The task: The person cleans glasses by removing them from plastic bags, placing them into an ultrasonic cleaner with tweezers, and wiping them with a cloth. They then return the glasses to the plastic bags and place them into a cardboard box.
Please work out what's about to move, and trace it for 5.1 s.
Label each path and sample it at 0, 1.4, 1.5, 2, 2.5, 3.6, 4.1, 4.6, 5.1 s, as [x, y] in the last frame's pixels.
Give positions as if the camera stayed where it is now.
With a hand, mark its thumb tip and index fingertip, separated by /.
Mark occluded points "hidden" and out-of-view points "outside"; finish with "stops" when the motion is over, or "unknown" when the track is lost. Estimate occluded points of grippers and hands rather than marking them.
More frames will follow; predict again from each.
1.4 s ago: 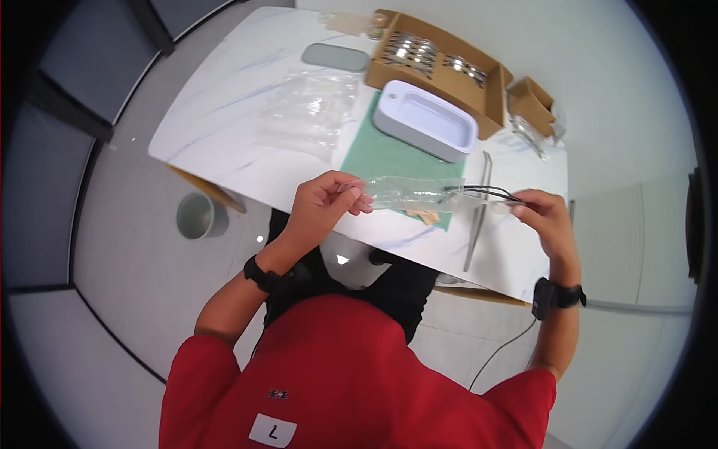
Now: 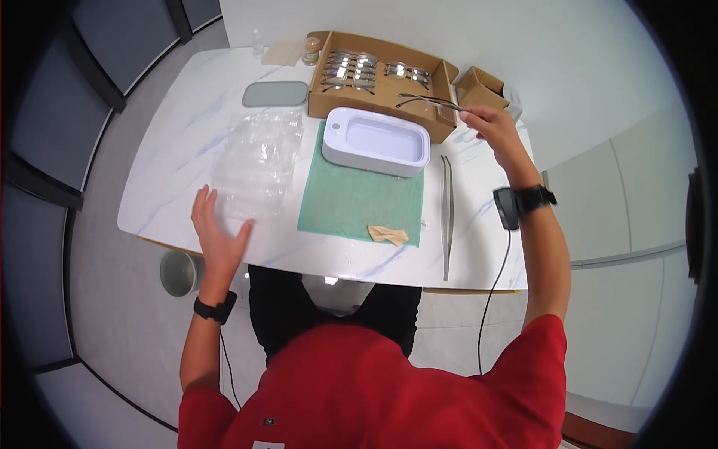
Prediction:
thin-framed glasses: [431, 104] [407, 83] stops
thin-framed glasses: [483, 129] [483, 129] [483, 129] [483, 129] [507, 134] [407, 247] [416, 252] [429, 238] [423, 210]
clear plastic bag: [484, 127] [484, 127] [484, 127] [484, 127] [507, 130] [419, 248] [421, 254] [398, 259] [243, 215]
left hand: [245, 221]/[214, 191] [253, 219]/[231, 178] [253, 219]/[232, 178] [249, 197]/[229, 162] [236, 196]/[211, 164] [393, 265]/[398, 253] [400, 267]/[401, 261] [353, 276]/[352, 276] [210, 221]/[203, 226]
right hand: [462, 115]/[461, 113] [487, 51]/[491, 52] [514, 66]/[519, 71] [508, 139]/[511, 142] [528, 139]/[530, 141] [466, 240]/[454, 233] [457, 248]/[456, 241] [473, 229]/[474, 224] [465, 202]/[467, 201]

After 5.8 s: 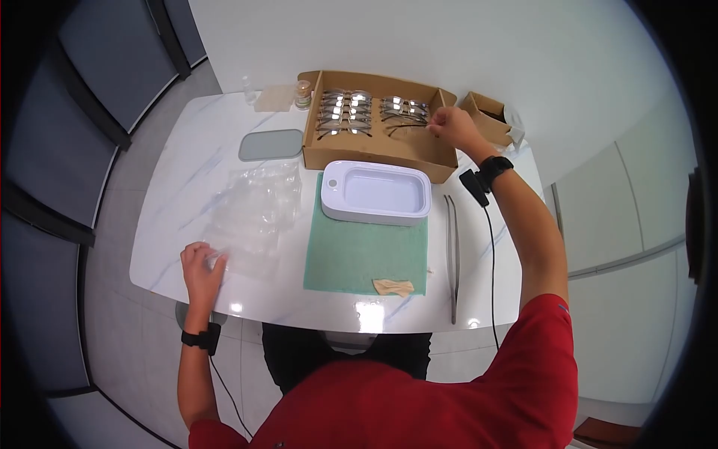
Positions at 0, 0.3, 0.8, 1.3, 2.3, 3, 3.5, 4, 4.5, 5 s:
thin-framed glasses: hidden hidden hidden hidden [483, 152] [520, 246] [428, 308] [418, 295] [412, 296] [417, 301]
clear plastic bag: hidden hidden hidden hidden [487, 151] [518, 248] [436, 300] [428, 289] [418, 292] [424, 296]
left hand: [222, 259]/[213, 256] [219, 257]/[213, 254] [219, 258]/[213, 254] [219, 257]/[213, 252] [208, 257]/[192, 236] [383, 294]/[368, 235] [419, 314]/[422, 289] [409, 301]/[410, 280] [406, 302]/[403, 283] [410, 309]/[409, 287]
right hand: [432, 128]/[435, 127] [429, 126]/[430, 126] [425, 118]/[425, 120] [441, 92]/[441, 91] [507, 158]/[508, 161] [536, 213]/[539, 214] [470, 280]/[481, 272] [462, 282]/[469, 270] [455, 284]/[452, 277] [459, 278]/[462, 272]

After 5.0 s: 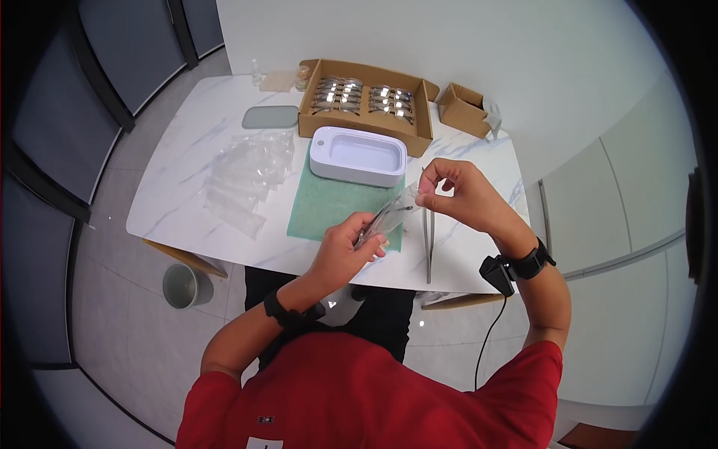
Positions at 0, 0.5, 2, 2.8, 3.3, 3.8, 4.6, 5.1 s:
thin-framed glasses: [384, 220] [384, 226] [388, 242] [394, 235] [408, 222] [422, 197] [420, 174] [344, 213]
clear plastic bag: [390, 214] [386, 221] [393, 241] [391, 236] [380, 237] [273, 237] [227, 218] [232, 223]
left hand: [381, 240]/[380, 223] [383, 244]/[385, 230] [381, 260]/[387, 247] [352, 259]/[362, 250] [335, 254]/[346, 248] [230, 247]/[241, 247] [200, 212]/[191, 200] [277, 215]/[306, 218]
right hand: [421, 200]/[424, 197] [424, 201]/[411, 202] [423, 229]/[410, 223] [435, 215]/[424, 209] [442, 195]/[433, 195] [454, 173]/[445, 174] [452, 156]/[442, 156] [389, 190]/[381, 185]

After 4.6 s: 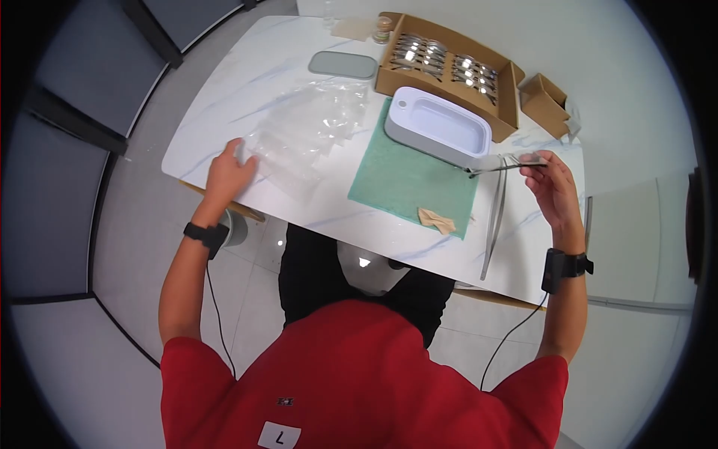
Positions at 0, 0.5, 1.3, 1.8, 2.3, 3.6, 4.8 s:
thin-framed glasses: [507, 166] [428, 193] [453, 162] [472, 85] [470, 88] [474, 93] [474, 93]
small beige wiping cloth: [436, 221] [436, 221] [436, 221] [436, 221] [436, 221] [424, 227] [375, 216]
left hand: [250, 157]/[241, 143] [353, 181]/[381, 188] [395, 196]/[400, 172] [373, 217]/[373, 193] [374, 215]/[374, 195] [417, 231]/[418, 225] [364, 228]/[365, 211]
right hand: [544, 158]/[535, 154] [485, 181]/[478, 173] [500, 162]/[497, 149] [492, 93]/[493, 91] [493, 89]/[493, 89] [445, 227]/[445, 224] [429, 220]/[435, 210]

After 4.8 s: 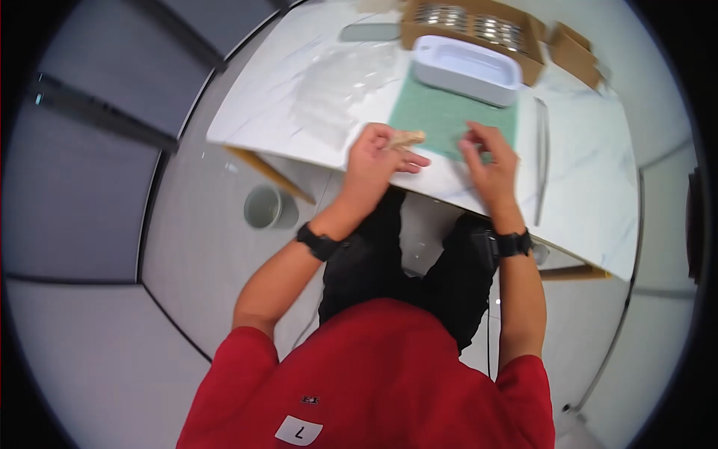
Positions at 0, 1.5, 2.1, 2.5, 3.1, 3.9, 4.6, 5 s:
small beige wiping cloth: [405, 139] hidden hidden [249, 196] [391, 169] [438, 190] [470, 169] [507, 140]
left hand: [392, 147]/[393, 130] [213, 182]/[219, 181] [208, 186]/[219, 187] [228, 190]/[246, 176] [375, 175]/[391, 155] [459, 196]/[467, 175] [455, 168]/[459, 167] [436, 164]/[444, 155]
right hand: [464, 141]/[468, 130] [488, 135]/[488, 137] [492, 132]/[491, 135] [448, 136]/[444, 126] [400, 170]/[395, 158] [455, 172]/[452, 159] [478, 159]/[479, 136] [511, 134]/[510, 123]

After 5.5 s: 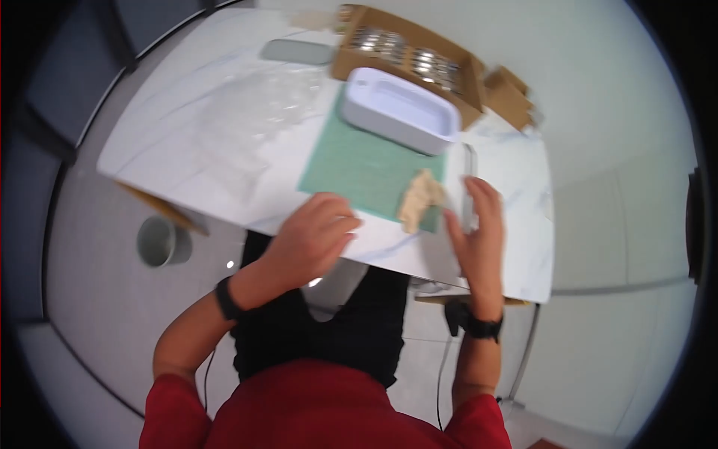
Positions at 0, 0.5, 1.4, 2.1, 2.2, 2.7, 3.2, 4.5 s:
long metal tweezers: [469, 196] [469, 196] [469, 196] [469, 196] [469, 196] [488, 205] [495, 203] [500, 120]
left hand: [346, 237]/[357, 225] [360, 255]/[374, 238] [425, 385]/[354, 385] [364, 249]/[376, 214] [371, 252]/[384, 215] [341, 243]/[346, 217] [249, 212]/[222, 174] [248, 193]/[229, 162]
right hand: [451, 213]/[467, 180] [394, 243]/[395, 199] [400, 262]/[404, 234] [469, 237]/[491, 217] [467, 237]/[488, 219] [487, 230]/[495, 222] [490, 222]/[502, 217] [513, 141]/[517, 134]

